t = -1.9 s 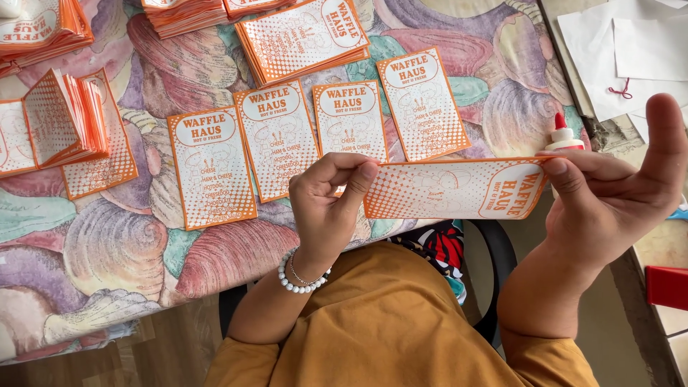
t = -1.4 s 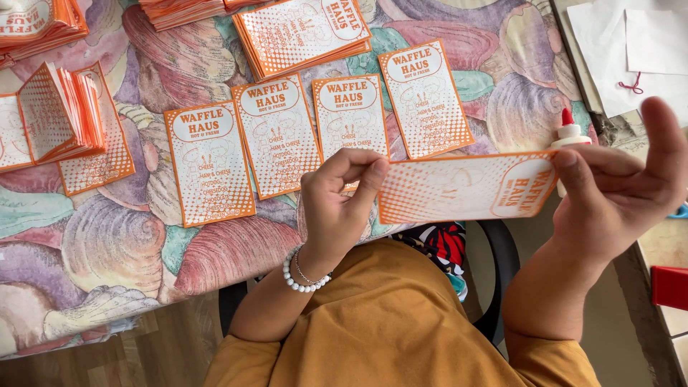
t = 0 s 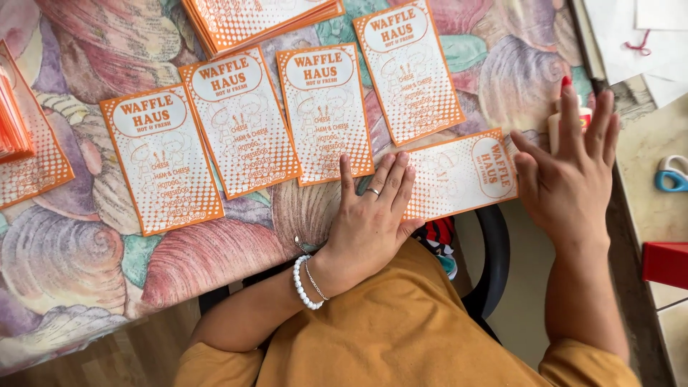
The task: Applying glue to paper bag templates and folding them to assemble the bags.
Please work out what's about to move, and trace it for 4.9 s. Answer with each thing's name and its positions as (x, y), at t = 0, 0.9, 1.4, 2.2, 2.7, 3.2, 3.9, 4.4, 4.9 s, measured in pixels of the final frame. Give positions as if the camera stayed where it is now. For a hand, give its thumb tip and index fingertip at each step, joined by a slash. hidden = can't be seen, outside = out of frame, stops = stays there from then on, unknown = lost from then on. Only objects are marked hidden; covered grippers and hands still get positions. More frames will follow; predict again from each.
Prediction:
orange and white Waffle Haus paper bag: (451, 176) (522, 30) (508, 60) stops
orange and white Waffle Haus paper bag: (409, 72) (404, 68) (418, 64) (442, 121) (435, 155) (437, 135) (444, 103) (446, 117) (441, 116)
white glue bottle with red tip: (568, 116) (568, 116) (568, 116) (568, 116) (568, 116) (568, 116) (568, 116) (575, 177) hidden
left hand: (426, 221)/(413, 168) (432, 133)/(440, 143) (439, 122)/(431, 132) (443, 155)/(429, 164) (398, 173)/(385, 141) (406, 207)/(402, 178) (437, 222)/(415, 176) (403, 206)/(408, 182) (389, 220)/(408, 192)
right hand: (520, 153)/(513, 131) (551, 23)/outside (532, 93)/(567, 43) (510, 131)/(519, 108) (401, 232)/(429, 180) (475, 195)/(460, 190) (540, 177)/(565, 136) (572, 172)/(585, 158) unknown

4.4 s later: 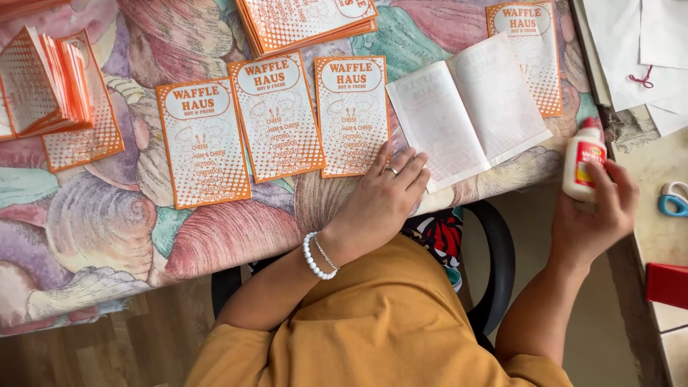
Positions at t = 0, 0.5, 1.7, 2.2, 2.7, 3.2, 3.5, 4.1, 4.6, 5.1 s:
white glue bottle with red tip: (584, 164) hidden (493, 190) (524, 180) (543, 181) (548, 183) (541, 183) (506, 194) (548, 180) (564, 181)
left hand: (420, 195)/(427, 173) (407, 207)/(426, 182) (408, 208)/(426, 186) (406, 208)/(425, 186) (405, 208)/(424, 186) (405, 207)/(423, 187) (405, 207)/(422, 188) (405, 208)/(425, 186) stops

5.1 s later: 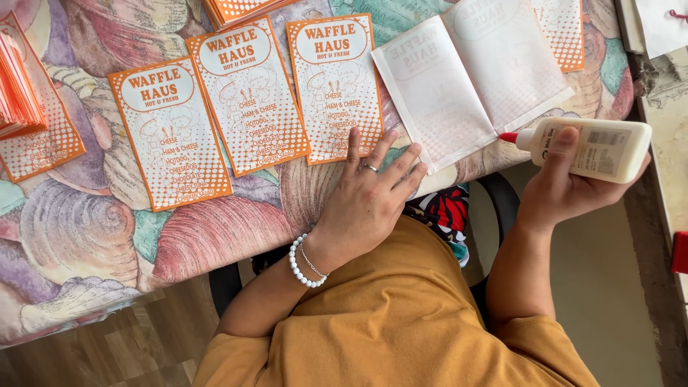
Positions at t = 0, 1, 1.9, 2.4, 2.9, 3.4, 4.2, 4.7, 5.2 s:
orange and white Waffle Haus paper bag: (470, 75) (482, 77) (460, 122) (478, 113) (468, 113) (467, 109) (465, 106) (470, 103) (473, 100)
white glue bottle with red tip: (587, 148) (644, 170) (528, 172) (502, 187) (483, 186) (492, 184) (494, 183) (498, 183) (491, 189)
left hand: (407, 195)/(425, 168) (466, 50)/outside (404, 91)/(391, 104) (400, 125)/(397, 125) (420, 125)/(413, 119) (433, 131)/(410, 131) (430, 120)/(408, 129) stops
right hand: (576, 133)/(623, 141) (652, 162)/(660, 166) (514, 165)/(567, 156) (479, 179)/(523, 169) (462, 178)/(506, 168) (475, 174)/(522, 169) (477, 171)/(525, 168) (483, 170)/(533, 167) (473, 179)/(518, 169)

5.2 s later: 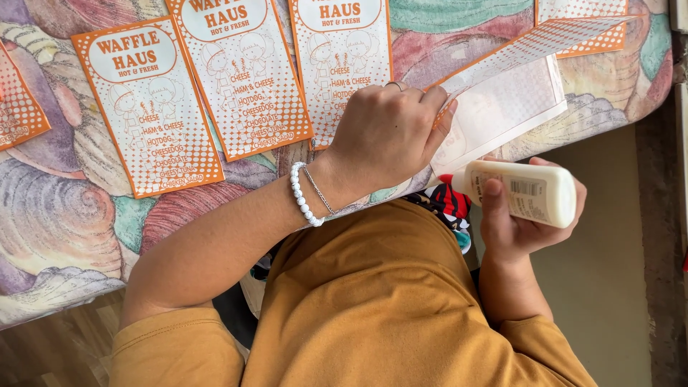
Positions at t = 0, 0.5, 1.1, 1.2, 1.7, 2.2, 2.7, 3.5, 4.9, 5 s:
orange and white Waffle Haus paper bag: (507, 90) (503, 92) (502, 92) (504, 94) (506, 92) (509, 91) (508, 93) (521, 103) (465, 178) (465, 177)
white glue bottle with red tip: (516, 190) (592, 156) (605, 148) (596, 152) (615, 143) (619, 139) (657, 127) outside outside outside
left hand: (456, 109)/(431, 114) (452, 109)/(426, 118) (452, 110)/(425, 118) (451, 110)/(425, 118) (451, 119)/(430, 116) (444, 116)/(420, 123) (447, 119)/(440, 100) (478, 171)/(453, 116) (431, 156)/(421, 144) (423, 160)/(413, 148)
right hand: (497, 178)/(548, 169) (577, 145)/(660, 158) (590, 136)/(670, 161) (581, 140)/(657, 164) (601, 135)/(677, 156) (595, 132)/(672, 150) (635, 111)/outside (677, 130)/outside (513, 161)/(686, 109) (518, 164)/(686, 112)

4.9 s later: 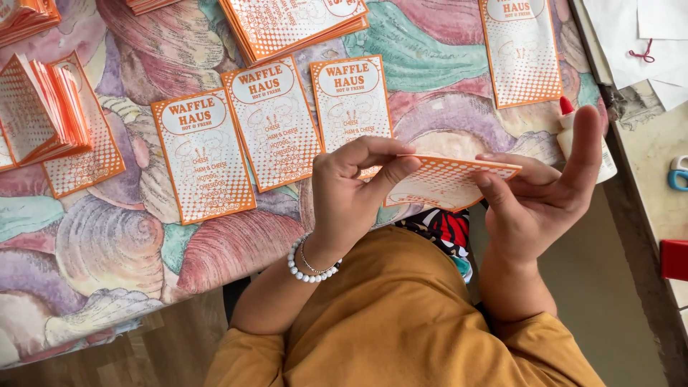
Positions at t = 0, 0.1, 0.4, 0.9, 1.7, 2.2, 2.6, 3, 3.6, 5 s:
orange and white Waffle Haus paper bag: (446, 181) (445, 180) (429, 199) (412, 200) (425, 205) (443, 192) (436, 168) (445, 164) (448, 161) (466, 174)
left hand: (418, 161)/(410, 154) (412, 165)/(404, 157) (398, 180)/(393, 178) (410, 200)/(402, 199) (380, 193)/(377, 195) (403, 180)/(404, 172) (359, 159)/(356, 153) (353, 155)/(345, 152) (357, 154)/(347, 149) (440, 217)/(434, 175)
right hand: (483, 170)/(591, 122) (487, 171)/(592, 124) (483, 183)/(575, 132) (425, 191)/(424, 188) (484, 230)/(505, 160) (449, 197)/(493, 92) (499, 140)/(572, 80) (526, 133)/(607, 77) (541, 125)/(622, 77) (503, 135)/(510, 113)

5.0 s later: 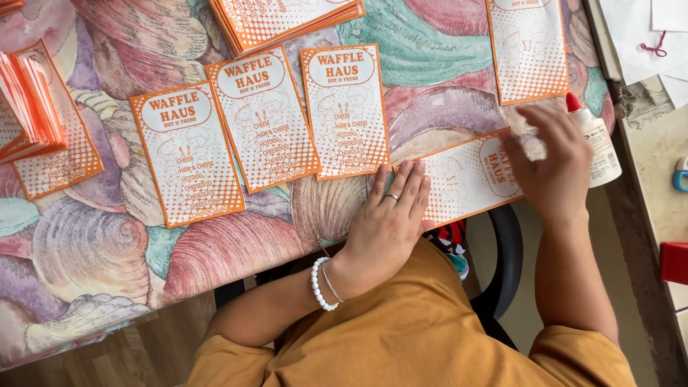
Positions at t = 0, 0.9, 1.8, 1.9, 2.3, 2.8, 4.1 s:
orange and white Waffle Haus paper bag: (462, 180) (463, 179) (541, 31) (544, 30) (530, 40) stops
orange and white Waffle Haus paper bag: (345, 111) (345, 111) (348, 107) (355, 107) (368, 115) (377, 132) (417, 121)
white glue bottle with red tip: (595, 145) (595, 145) (595, 145) (595, 145) (595, 145) (595, 145) (681, 148)
left hand: (435, 222)/(430, 178) (435, 216)/(428, 176) (364, 172)/(369, 183) (364, 174)/(371, 187) (403, 161)/(402, 158) (382, 231)/(350, 184) (385, 234)/(385, 189)
right hand: (502, 137)/(510, 115) (533, 158)/(536, 137) (573, 24)/outside (569, 26)/outside (566, 23)/outside (413, 200)/(402, 162) (674, 152)/outside

